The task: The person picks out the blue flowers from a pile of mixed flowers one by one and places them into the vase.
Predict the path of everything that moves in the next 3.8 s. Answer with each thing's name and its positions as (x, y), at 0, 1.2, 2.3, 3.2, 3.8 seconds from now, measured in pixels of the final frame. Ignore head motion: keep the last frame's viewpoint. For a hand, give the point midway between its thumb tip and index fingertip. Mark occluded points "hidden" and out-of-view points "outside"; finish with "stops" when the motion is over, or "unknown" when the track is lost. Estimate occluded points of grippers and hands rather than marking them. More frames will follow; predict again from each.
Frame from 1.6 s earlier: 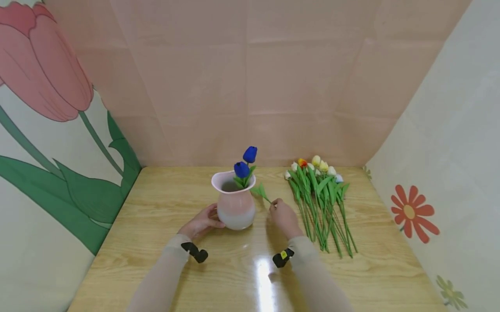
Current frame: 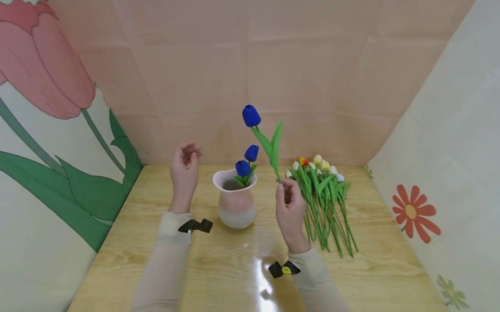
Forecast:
blue tulip: (270, 152) (214, 147) (223, 167) (230, 183) (239, 173)
pink and white vase: (237, 202) (237, 202) (237, 202) (236, 202) (243, 192)
left hand: (209, 150) (236, 148) (239, 168) (242, 212) (250, 203)
right hand: (292, 184) (276, 192) (282, 192) stops

